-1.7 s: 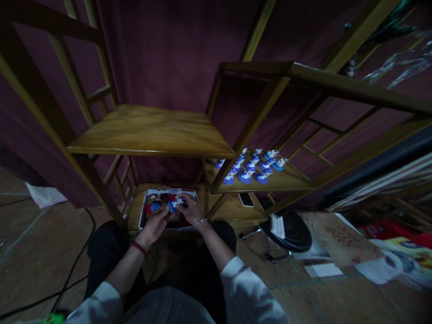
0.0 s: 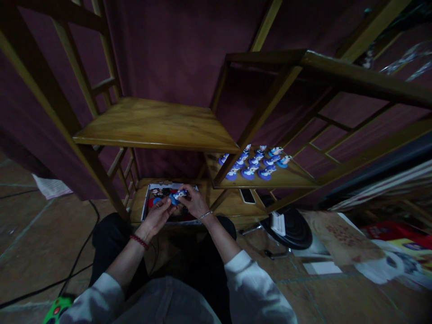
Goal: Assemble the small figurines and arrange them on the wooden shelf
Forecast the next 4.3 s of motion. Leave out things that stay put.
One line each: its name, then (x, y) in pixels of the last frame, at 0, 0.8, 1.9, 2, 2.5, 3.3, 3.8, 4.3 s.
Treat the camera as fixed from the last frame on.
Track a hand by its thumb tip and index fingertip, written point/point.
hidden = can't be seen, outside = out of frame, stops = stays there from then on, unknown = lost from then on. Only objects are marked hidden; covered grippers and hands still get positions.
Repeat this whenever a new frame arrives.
purple-and-white figurine with light blue base: (178, 196) (178, 196) (180, 207) (181, 207) (177, 206) stops
left hand: (172, 200)/(172, 199) (171, 198)/(174, 198) (172, 202)/(177, 201) (173, 203)/(177, 201) (170, 201)/(173, 199) (167, 199)/(172, 198) (167, 203)/(170, 200) (170, 211)/(170, 204)
right hand: (179, 197)/(178, 192) (179, 198)/(178, 191) (182, 209)/(178, 201) (182, 209)/(177, 202) (179, 207)/(173, 201) (176, 206)/(170, 201) (176, 206)/(174, 199) (178, 208)/(177, 200)

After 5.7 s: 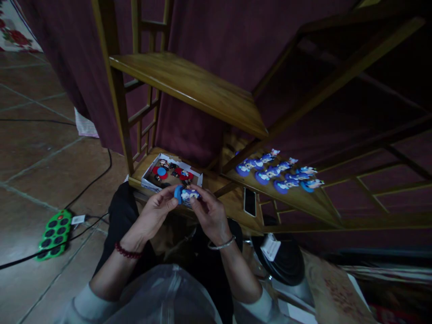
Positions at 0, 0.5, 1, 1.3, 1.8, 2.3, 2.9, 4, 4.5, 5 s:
purple-and-white figurine with light blue base: (186, 194) (188, 198) (199, 203) (206, 205) (212, 210) (213, 213) (214, 215) (211, 219) (212, 220) (215, 220)
left hand: (179, 200)/(180, 187) (180, 203)/(181, 190) (191, 208)/(193, 194) (199, 211)/(199, 196) (205, 218)/(205, 201) (207, 222)/(206, 203) (208, 224)/(206, 207) (210, 225)/(207, 212) (209, 225)/(208, 215) (214, 226)/(211, 218)
right hand: (193, 200)/(190, 186) (192, 203)/(190, 190) (201, 208)/(201, 195) (208, 211)/(207, 198) (212, 216)/(212, 205) (212, 221)/(213, 209) (214, 221)/(212, 208) (219, 226)/(209, 216) (221, 227)/(211, 219) (223, 227)/(215, 218)

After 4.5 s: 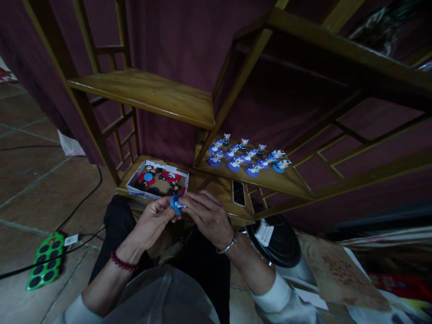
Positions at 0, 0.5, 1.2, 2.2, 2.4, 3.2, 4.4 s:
purple-and-white figurine with light blue base: (178, 205) (180, 205) (184, 202) (183, 204) (182, 205) (184, 202) (202, 191)
left hand: (176, 210)/(178, 203) (179, 210)/(179, 205) (182, 209)/(180, 203) (183, 209)/(180, 207) (182, 210)/(181, 206) (183, 207)/(182, 205) (199, 198)/(199, 190)
right hand: (185, 209)/(176, 204) (186, 209)/(179, 202) (186, 206)/(182, 197) (186, 207)/(181, 200) (187, 209)/(180, 202) (188, 206)/(182, 198) (209, 195)/(205, 179)

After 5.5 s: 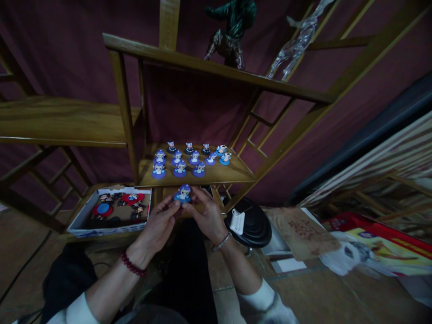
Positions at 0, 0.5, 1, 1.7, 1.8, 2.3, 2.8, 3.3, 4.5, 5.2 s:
purple-and-white figurine with light blue base: (183, 194) (188, 199) (199, 201) (210, 195) (211, 193) (220, 186) (225, 176) (221, 170) stops
left hand: (181, 201)/(182, 194) (192, 206)/(194, 201) (203, 208)/(204, 198) (215, 201)/(213, 191) (216, 200)/(215, 189) (224, 192)/(220, 184) (228, 185)/(228, 176) (220, 190)/(223, 173) (219, 189)/(222, 175) (217, 190)/(219, 174)
right hand: (185, 204)/(187, 187) (191, 202)/(190, 189) (200, 203)/(198, 190) (213, 201)/(212, 186) (214, 200)/(213, 186) (222, 195)/(220, 183) (224, 184)/(223, 175) (221, 178)/(221, 170) (220, 176)/(219, 171) (219, 157)/(215, 149)

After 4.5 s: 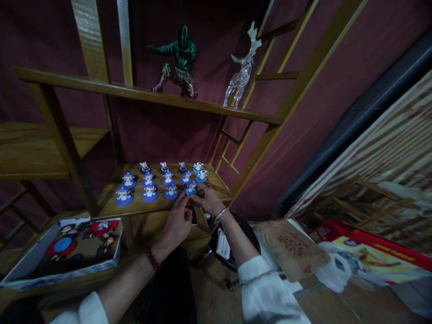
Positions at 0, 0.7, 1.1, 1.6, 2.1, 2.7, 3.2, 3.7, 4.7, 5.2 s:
right hand: (192, 196)/(191, 191) (191, 175)/(187, 167) (187, 179)/(180, 172) (187, 177)/(181, 172) (186, 178)/(181, 172) (176, 175)/(170, 167) (167, 179)/(161, 174) (167, 177)/(162, 173) (150, 179)/(143, 172) (149, 180)/(143, 176)

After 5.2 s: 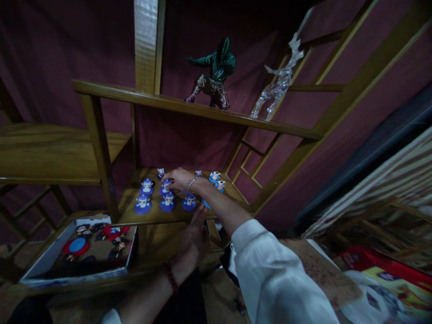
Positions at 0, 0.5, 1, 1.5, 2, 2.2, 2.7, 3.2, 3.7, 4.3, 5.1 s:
right hand: (167, 189)/(161, 183) (167, 187)/(162, 182) (167, 186)/(162, 180) (166, 185)/(160, 174) (168, 193)/(165, 187) (166, 200)/(163, 192) (165, 204)/(162, 199) (166, 205)/(162, 201) (179, 199)/(171, 189) (190, 205)/(182, 194) (191, 205)/(183, 197)

